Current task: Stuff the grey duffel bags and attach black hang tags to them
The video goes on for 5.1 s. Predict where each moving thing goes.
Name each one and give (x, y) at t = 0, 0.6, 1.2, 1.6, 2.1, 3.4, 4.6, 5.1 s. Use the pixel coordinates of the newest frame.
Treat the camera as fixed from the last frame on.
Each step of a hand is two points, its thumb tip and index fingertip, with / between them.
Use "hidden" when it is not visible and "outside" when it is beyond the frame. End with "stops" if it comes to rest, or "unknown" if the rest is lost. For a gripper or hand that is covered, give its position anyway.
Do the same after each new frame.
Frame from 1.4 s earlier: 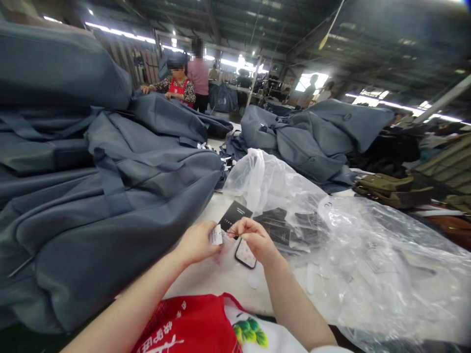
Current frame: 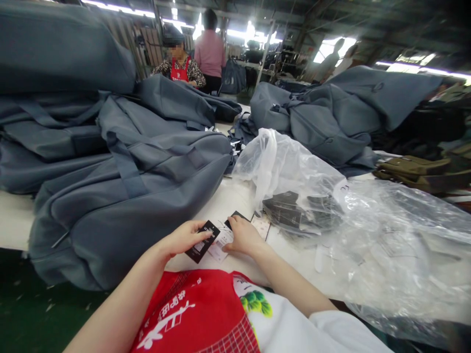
black and white hang tag set: (208, 241) (205, 243) (210, 245) (210, 248) (195, 252) (190, 249) (127, 295) (105, 312)
white barcode sticker strip: hidden hidden hidden (196, 237) (183, 239) hidden hidden hidden
left hand: (215, 234)/(215, 236) (214, 235)/(218, 232) (214, 232)/(214, 240) (212, 237)/(204, 243) (199, 241)/(192, 242) (189, 238)/(189, 241) (133, 254)/(143, 247) (124, 265)/(139, 266)
right hand: (225, 247)/(227, 221) (227, 226)/(233, 223) (223, 217)/(224, 229) (220, 224)/(224, 235) (228, 233)/(226, 236) (204, 239)/(207, 245) (176, 207)/(179, 217) (139, 194)/(153, 204)

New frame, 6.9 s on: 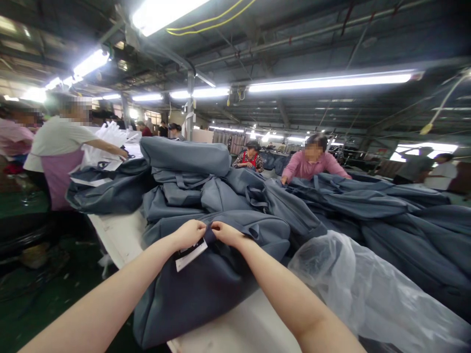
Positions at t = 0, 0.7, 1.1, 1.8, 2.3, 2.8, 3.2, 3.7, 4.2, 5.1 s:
black and white hang tag set: (191, 255) (187, 259) (195, 252) (192, 259) (197, 254) (205, 254) (218, 252) (211, 268) (209, 259) (206, 266)
white barcode sticker strip: hidden hidden hidden hidden hidden (201, 238) (195, 248) (194, 241) (192, 233) hidden
left hand: (206, 231)/(206, 239) (205, 241)/(208, 240) (208, 222)/(209, 229) (212, 236)/(212, 232) (210, 223)/(204, 229) (211, 227)/(208, 230) (206, 229)/(212, 236) (214, 240)/(215, 244) (209, 212)/(204, 227) (212, 289)/(201, 262)
right hand: (208, 232)/(204, 231) (213, 224)/(211, 228) (215, 226)/(213, 231) (214, 229)/(213, 234) (225, 230)/(221, 237) (192, 296)/(196, 256) (211, 272)/(211, 248) (213, 272)/(214, 256) (218, 269)/(218, 262) (208, 261)/(207, 262)

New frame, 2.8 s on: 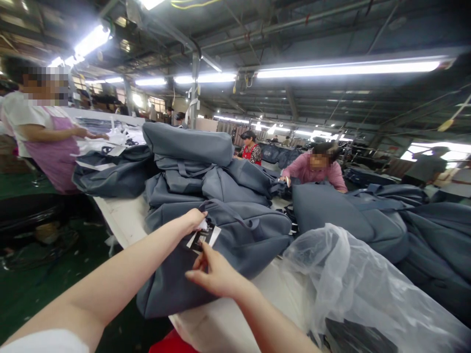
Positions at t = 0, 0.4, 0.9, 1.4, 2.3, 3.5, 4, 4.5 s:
black and white hang tag set: (204, 238) (217, 237) (209, 251) (208, 243) (205, 249) (199, 246) (199, 246) (196, 250)
white barcode sticker strip: (201, 225) (194, 233) (193, 226) (192, 219) hidden hidden hidden hidden
left hand: (211, 214)/(208, 218) (206, 215)/(211, 222) (213, 226)/(214, 230) (210, 199)/(204, 214) (209, 270)/(200, 245) (197, 267)/(195, 250) (198, 254)/(193, 249) (199, 246)/(197, 252)
right hand: (190, 274)/(195, 240) (209, 255)/(210, 234) (211, 255)/(213, 241) (216, 252)/(216, 247) (206, 245)/(205, 246) (208, 238)/(197, 247) (201, 244)/(194, 250) (207, 242)/(194, 246)

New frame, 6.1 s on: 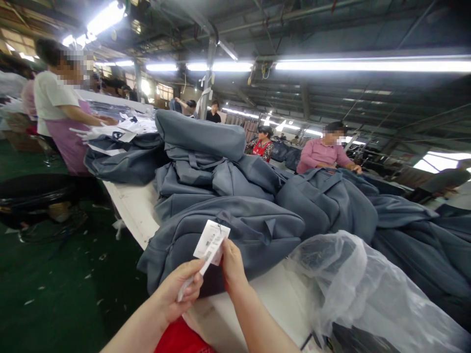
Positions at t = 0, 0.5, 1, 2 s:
grey duffel bag: (221, 243) (221, 243) (221, 243) (211, 251)
black and white hang tag set: (212, 241) (208, 242) (212, 255) (243, 285)
white barcode sticker strip: (196, 273) hidden hidden (206, 185)
left hand: (204, 259)/(201, 267) (201, 264)/(209, 257) (214, 252)/(221, 236) (222, 174)/(215, 177)
right hand: (222, 236)/(214, 247) (213, 248)/(206, 248) (215, 250)/(211, 254) (246, 274)/(242, 284)

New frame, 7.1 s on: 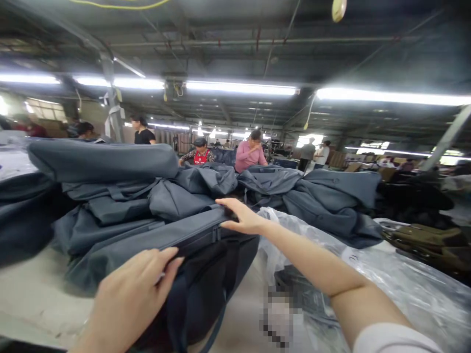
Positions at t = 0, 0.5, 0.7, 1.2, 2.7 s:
grey duffel bag: (184, 275) (188, 274) (186, 276) (181, 273) (210, 249)
white barcode sticker strip: hidden hidden (202, 227) (14, 341) outside
right hand: (223, 224)/(216, 204) (227, 222)/(213, 212) (219, 239)/(211, 214) (213, 228)/(202, 221) (192, 270)/(186, 250)

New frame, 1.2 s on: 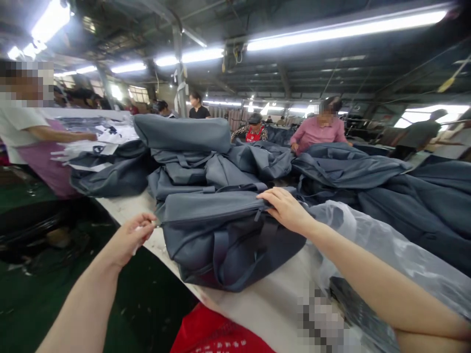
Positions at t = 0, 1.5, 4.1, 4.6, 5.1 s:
grey duffel bag: (228, 237) (256, 226) (256, 226) (256, 226) (250, 238)
folded grey shoulder strap: hidden hidden (307, 212) (302, 208) (299, 147)
white barcode sticker strip: (138, 242) (188, 290) hidden hidden hidden
left hand: (162, 223)/(158, 219) (198, 286)/(192, 257) unknown
right hand: (267, 208)/(257, 198) (251, 243)/(245, 222) (315, 200)/(320, 200) (305, 203)/(308, 203) (295, 137)/(287, 142)

